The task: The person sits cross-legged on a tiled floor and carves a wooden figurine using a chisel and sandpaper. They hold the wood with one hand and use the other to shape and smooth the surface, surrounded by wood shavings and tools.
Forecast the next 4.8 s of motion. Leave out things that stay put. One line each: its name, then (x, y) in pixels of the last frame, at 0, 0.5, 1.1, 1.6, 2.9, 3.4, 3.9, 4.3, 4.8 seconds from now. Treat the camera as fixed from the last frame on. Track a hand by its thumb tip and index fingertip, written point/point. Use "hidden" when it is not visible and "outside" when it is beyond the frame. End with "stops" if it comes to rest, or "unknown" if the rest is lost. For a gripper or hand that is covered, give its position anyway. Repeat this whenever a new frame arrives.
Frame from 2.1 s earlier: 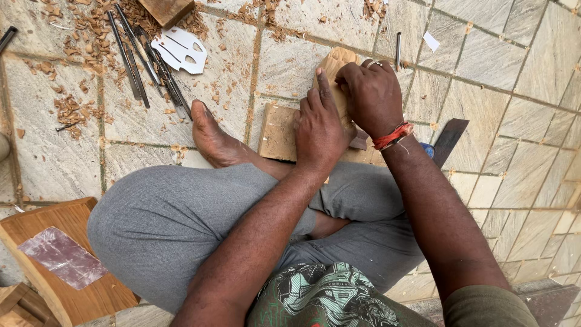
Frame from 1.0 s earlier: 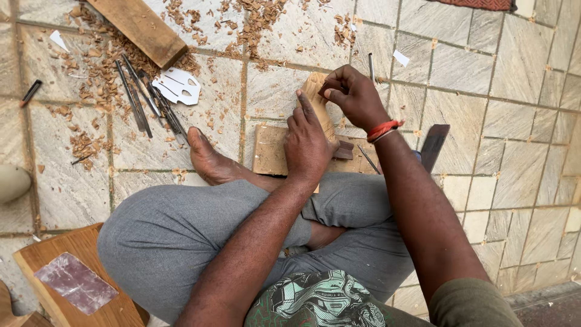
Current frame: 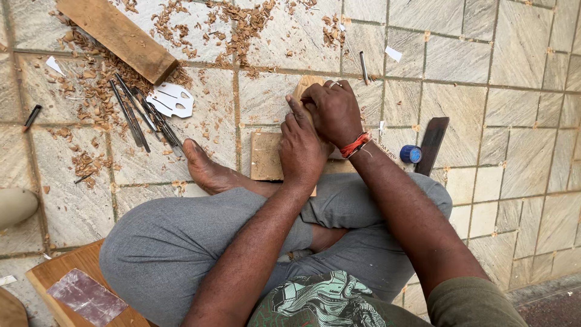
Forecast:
carved wooden lion-paw leg: (310, 114) (312, 118) (308, 119) (310, 122) (311, 129) (311, 130) (299, 127) stops
folded maroon sandpaper strip: hidden hidden hidden hidden hidden (342, 102) (367, 97) (357, 110) (368, 111)
left hand: (333, 139)/(286, 98) (337, 143)/(290, 99) (330, 139)/(285, 98) (330, 143)/(286, 97) (329, 142)/(286, 97) (328, 144)/(285, 99) (314, 136)/(279, 108) stops
right hand: (305, 103)/(309, 101) (311, 98)/(314, 96) (302, 104)/(307, 100) (301, 100)/(306, 99) (313, 102)/(314, 97) (314, 110)/(312, 103) (321, 98)/(327, 92) (312, 109)/(318, 105) (324, 105)/(329, 99)

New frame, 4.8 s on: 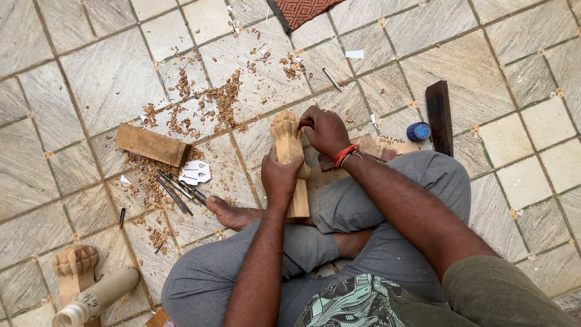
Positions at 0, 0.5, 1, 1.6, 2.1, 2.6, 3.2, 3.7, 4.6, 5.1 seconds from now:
carved wooden lion-paw leg: (290, 156) (291, 156) (283, 157) (289, 150) (299, 151) (297, 150) (294, 146) (305, 149) (278, 131) (281, 131)
folded maroon sandpaper strip: (304, 124) (319, 109) (325, 111) (332, 113) stops
folded dark brown sandpaper: (327, 163) (327, 163) (327, 163) (325, 135) (292, 139) (288, 151) (290, 135) (305, 145) (286, 134) (276, 125)
left hand: (302, 156)/(273, 143) (300, 158)/(274, 147) (305, 175)/(265, 157) (300, 176)/(265, 144) (309, 189)/(282, 164) (309, 181)/(283, 162) (307, 187)/(282, 165) (299, 180)/(285, 155) (258, 129)/(261, 117) (261, 133)/(265, 122)
right hand: (304, 126)/(306, 119) (315, 120)/(317, 114) (328, 117)/(328, 99) (328, 143)/(329, 137) (303, 149)/(292, 141) (290, 167)/(290, 140) (291, 159)/(289, 135) (308, 155)/(301, 139) (282, 130)/(285, 125) (277, 129)/(279, 123)

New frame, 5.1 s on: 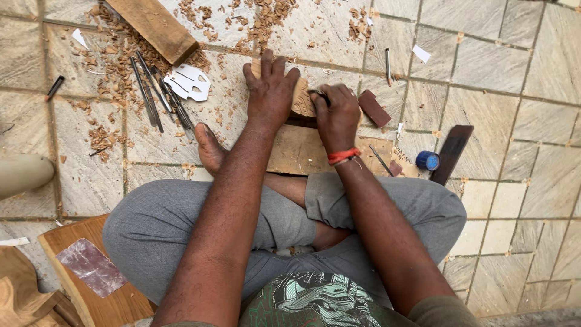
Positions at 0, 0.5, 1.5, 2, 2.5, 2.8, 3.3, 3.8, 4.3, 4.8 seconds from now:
folded dark brown sandpaper: (319, 95) (310, 91) (319, 95) (319, 94) (323, 89) (318, 101) (327, 93) (326, 115) (332, 98) (335, 95)
right hand: (313, 98)/(319, 94) (313, 93)/(316, 87) (312, 94)/(317, 89) (318, 114)/(323, 95) (323, 120)/(317, 100) (322, 126)/(316, 100) (326, 118)/(323, 101) (327, 129)/(329, 100) (326, 139)/(336, 103) (335, 130)/(336, 97)

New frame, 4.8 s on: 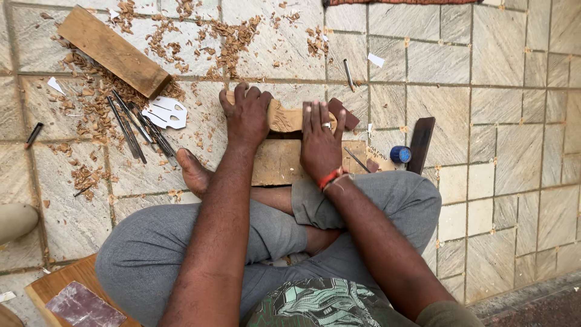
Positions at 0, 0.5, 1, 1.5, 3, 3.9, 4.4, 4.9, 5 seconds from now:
folded dark brown sandpaper: (310, 108) (310, 120) (310, 102) (319, 113) (292, 108) (305, 125) (291, 113) (279, 109) (290, 117)
left hand: (257, 113)/(267, 99) (258, 111)/(268, 100) (261, 117)/(271, 104) (261, 113)/(270, 101) (265, 119)/(279, 101) (252, 118)/(261, 97) stops
right hand: (314, 140)/(310, 110) (312, 144)/(309, 108) (312, 151)/(312, 115) (321, 140)/(319, 106) (294, 158)/(291, 106) (306, 126)/(316, 120) (292, 118)/(297, 112) (287, 113)/(289, 105) (293, 120)/(296, 113)

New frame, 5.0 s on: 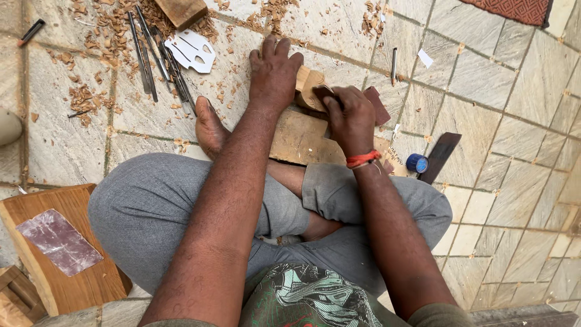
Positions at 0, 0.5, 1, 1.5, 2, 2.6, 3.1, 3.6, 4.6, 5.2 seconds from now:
carved wooden lion-paw leg: (309, 88) (310, 91) (312, 88) (311, 88) (310, 90) (310, 89) (309, 87) (310, 90) (303, 85) (293, 100)
folded dark brown sandpaper: (324, 94) (327, 101) (334, 97) (330, 89) (325, 74) (331, 102) (330, 100) (323, 104) (318, 80) (365, 138)
left hand: (281, 77)/(296, 60) (281, 78)/(294, 62) (284, 79)/(298, 62) (285, 81)/(298, 65) (286, 80)/(299, 63) (285, 80)/(298, 60) (286, 76)/(299, 60) (285, 76)/(297, 59) (286, 80)/(299, 62) (263, 78)/(283, 68)
right hand: (326, 97)/(331, 90) (327, 99)/(331, 92) (330, 98)/(339, 88) (326, 95)/(340, 72) (330, 88)/(335, 82) (325, 102)/(339, 91) (326, 104)/(337, 92) (316, 100)/(328, 84) (315, 89)/(332, 81) (362, 139)/(364, 130)

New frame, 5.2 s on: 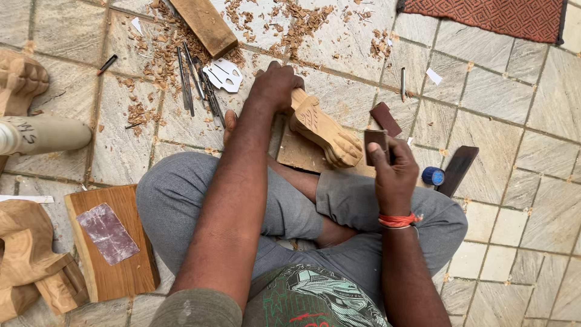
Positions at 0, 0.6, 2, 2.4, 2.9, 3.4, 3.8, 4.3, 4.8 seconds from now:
carved wooden lion-paw leg: (310, 118) (309, 118) (305, 120) (305, 118) (302, 124) (302, 123) (300, 123) (302, 132) (304, 127)
folded dark brown sandpaper: (376, 145) (321, 114) (325, 135) (327, 122) (323, 144) (324, 148) (324, 145) (328, 121) (359, 140)
left hand: (283, 100)/(300, 91) (293, 110)/(303, 97) (296, 82)/(280, 79) (296, 80)/(280, 76) (298, 76)/(280, 73) (294, 80)/(279, 77) (294, 80)/(279, 80) (293, 81)/(275, 79) (264, 88)/(258, 96)
right hand: (372, 146)/(374, 139) (317, 111)/(324, 107) (323, 135)/(333, 139) (322, 129)/(333, 131) (320, 132)/(333, 136) (319, 139)/(333, 142) (320, 140)/(334, 145) (331, 114)/(341, 120) (356, 142)/(359, 139)

